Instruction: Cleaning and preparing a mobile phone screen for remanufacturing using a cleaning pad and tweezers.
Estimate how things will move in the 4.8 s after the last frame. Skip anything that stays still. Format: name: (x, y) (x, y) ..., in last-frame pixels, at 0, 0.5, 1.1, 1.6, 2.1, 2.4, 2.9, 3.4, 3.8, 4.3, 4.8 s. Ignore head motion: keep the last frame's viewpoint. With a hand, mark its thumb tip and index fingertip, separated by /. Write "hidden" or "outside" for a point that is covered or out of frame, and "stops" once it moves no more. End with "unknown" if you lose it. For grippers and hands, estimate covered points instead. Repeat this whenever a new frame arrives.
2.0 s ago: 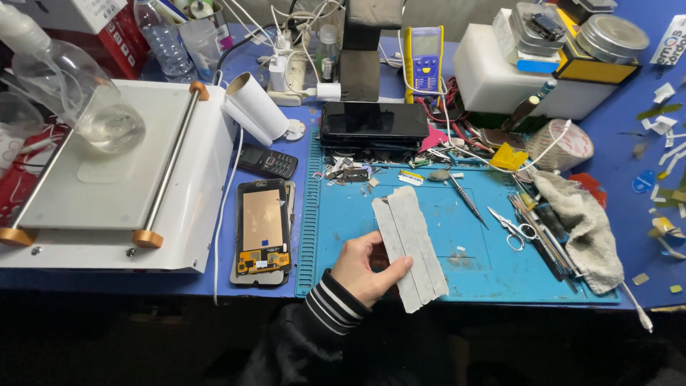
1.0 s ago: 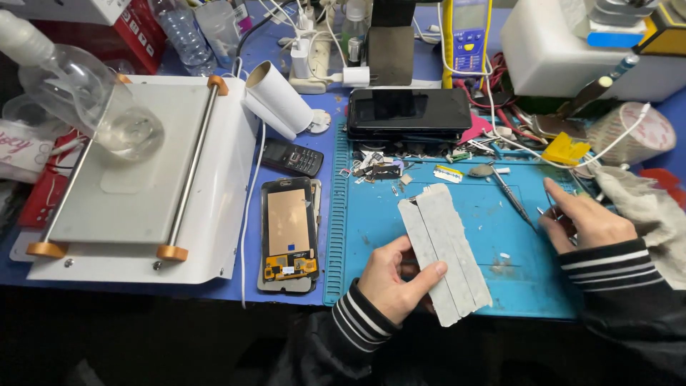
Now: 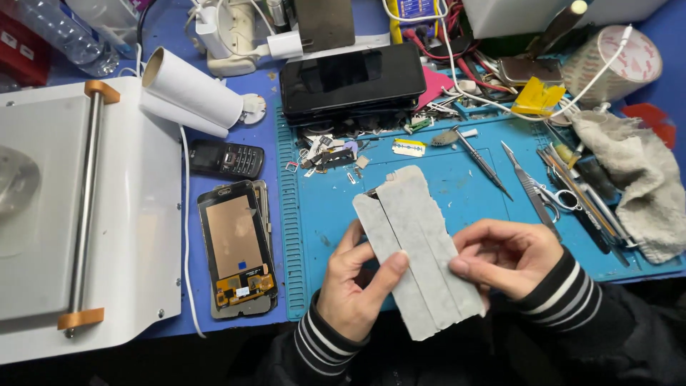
phone screen covered in white tape: (418, 253) (418, 278) (417, 276) (419, 278) (415, 250) (423, 262) (424, 265) stops
worn steel razor blade: (337, 159) (337, 159) (337, 159) (337, 159) (337, 159) (337, 159) (337, 159) (337, 159) (337, 159) (343, 166) (351, 177)
left hand: (405, 262)/(414, 248) (397, 295)/(402, 271) (401, 294)/(385, 249) (417, 291)/(403, 258) (413, 268)/(394, 225) (416, 275)/(394, 216) (419, 273)/(383, 217) (380, 247)/(377, 245) (383, 252)/(378, 247) (373, 248)/(367, 248) (389, 264)/(389, 254)
right hand: (461, 268)/(453, 250) (457, 307)/(454, 279) (457, 310)/(456, 283) (463, 307)/(466, 287) (452, 278)/(459, 221) (454, 276)/(471, 203) (463, 263)/(462, 229) (464, 257)/(461, 235) (385, 193)/(377, 160) (358, 177)/(358, 164) (472, 222)/(475, 218)

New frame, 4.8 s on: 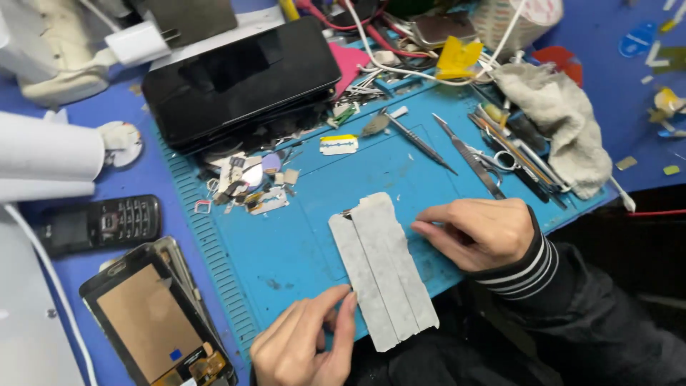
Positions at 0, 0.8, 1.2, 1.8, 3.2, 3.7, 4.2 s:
dirty grey-white cloth: (560, 123) (562, 85) (571, 79) (577, 102) (633, 77) (531, 93) (531, 93)
left hand: (348, 301)/(345, 292) (353, 299)/(355, 297) (353, 304)/(353, 299) (353, 301)/(353, 287) (348, 292)/(345, 282) (350, 293)/(344, 280) (333, 300)/(330, 290)
right hand: (420, 222)/(423, 220) (562, 135)/(584, 85) (579, 129)/(590, 105) (582, 127)/(604, 96) outside (639, 113)/(666, 93) (526, 160)/(534, 142)

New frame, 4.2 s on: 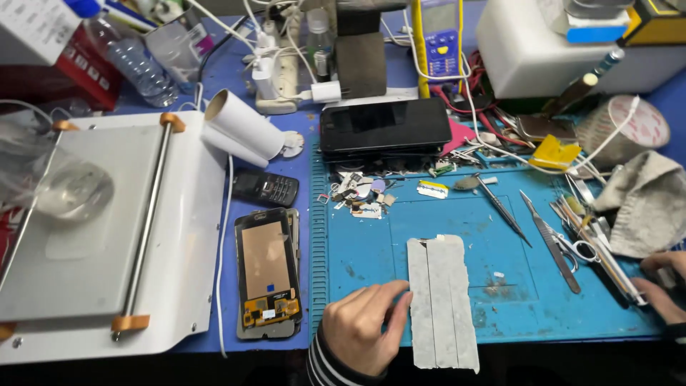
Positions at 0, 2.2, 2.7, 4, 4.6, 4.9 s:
small white cleaning pad: hidden (599, 264) (439, 284) (456, 297) (442, 293) (436, 298)
left hand: (401, 297)/(402, 287) (387, 293)/(389, 280) (420, 303)/(411, 291) (443, 352)/(429, 313) (437, 343)/(444, 332) (437, 345)/(444, 334)
right hand: (634, 280)/(648, 264) (591, 292)/(577, 255) (459, 295)/(472, 272) (471, 313)/(465, 299) (457, 308)/(442, 287) (451, 308)/(436, 285)

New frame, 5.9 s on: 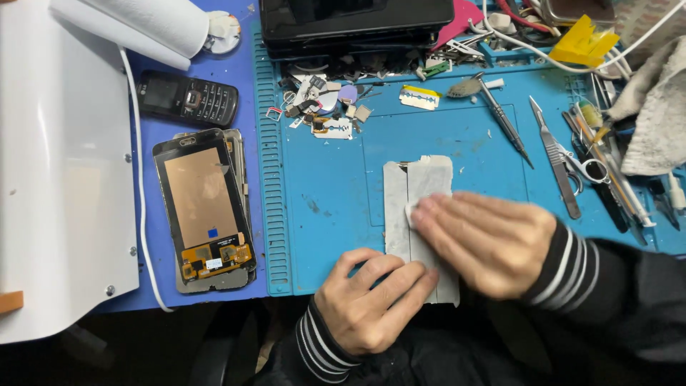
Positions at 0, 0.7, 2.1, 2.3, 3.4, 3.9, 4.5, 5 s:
small white cleaning pad: (417, 213) (418, 214) (439, 140) (442, 141) (433, 217) (419, 184) (430, 209) (435, 212)
left hand: (424, 282)/(433, 270) (425, 282)/(432, 277) (428, 290)/(429, 297) (430, 293)/(433, 298) (420, 295)/(427, 291) stops
right hand: (441, 216)/(427, 191) (436, 216)/(423, 192) (452, 168)/(440, 141) (450, 166)/(443, 145) (447, 251)/(433, 224) (431, 225)/(413, 200) (447, 236)/(429, 209) (449, 243)/(431, 215)

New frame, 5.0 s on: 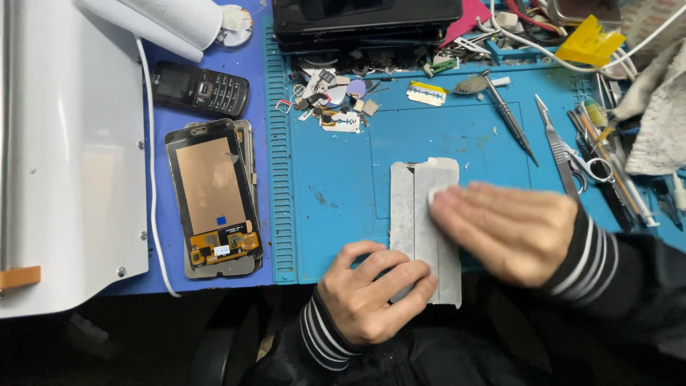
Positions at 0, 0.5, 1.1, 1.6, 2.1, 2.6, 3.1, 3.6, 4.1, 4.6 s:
small white cleaning pad: (438, 197) (408, 207) (389, 214) (384, 215) (400, 237) (405, 235) (407, 241) (419, 247) (423, 241) (427, 248)
left hand: (423, 279)/(431, 276) (424, 279)/(432, 276) (421, 282)/(431, 274) (423, 275)/(434, 278) (420, 282)/(422, 288) (422, 288)/(429, 280) (422, 288)/(429, 282) (428, 285)/(435, 281) (424, 273)/(434, 271) (422, 273)/(430, 272)
right hand: (451, 228)/(435, 200) (423, 237)/(405, 213) (407, 228)/(388, 202) (405, 242)/(386, 210) (417, 260)/(401, 232) (425, 259)/(409, 226) (431, 264)/(413, 233) (443, 276)/(427, 245) (448, 261)/(430, 234) (449, 264)/(433, 239)

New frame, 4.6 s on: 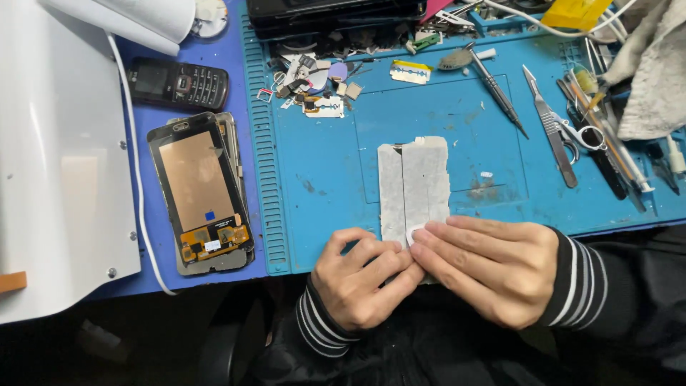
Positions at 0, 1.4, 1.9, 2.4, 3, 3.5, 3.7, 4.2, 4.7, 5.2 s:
small white cleaning pad: (418, 236) (392, 216) (393, 233) (415, 240) (447, 206) (444, 223) (435, 252) (445, 223) (438, 221) (414, 215)
left hand: (415, 261)/(423, 260) (411, 270)/(409, 278) (416, 283)/(419, 280) (420, 276)/(425, 275) (421, 280)/(423, 279) (410, 269)/(413, 276) (409, 269)/(407, 281) (410, 270)/(407, 282) (411, 269)/(405, 282) (396, 291)/(398, 282)
right hand: (442, 251)/(423, 226) (415, 240)/(395, 216) (414, 260)/(392, 232) (442, 263)/(420, 236) (461, 251)/(445, 224) (461, 264)/(443, 243) (457, 278)/(440, 259) (457, 265)/(442, 244) (450, 270)/(433, 249) (427, 251)/(409, 234)

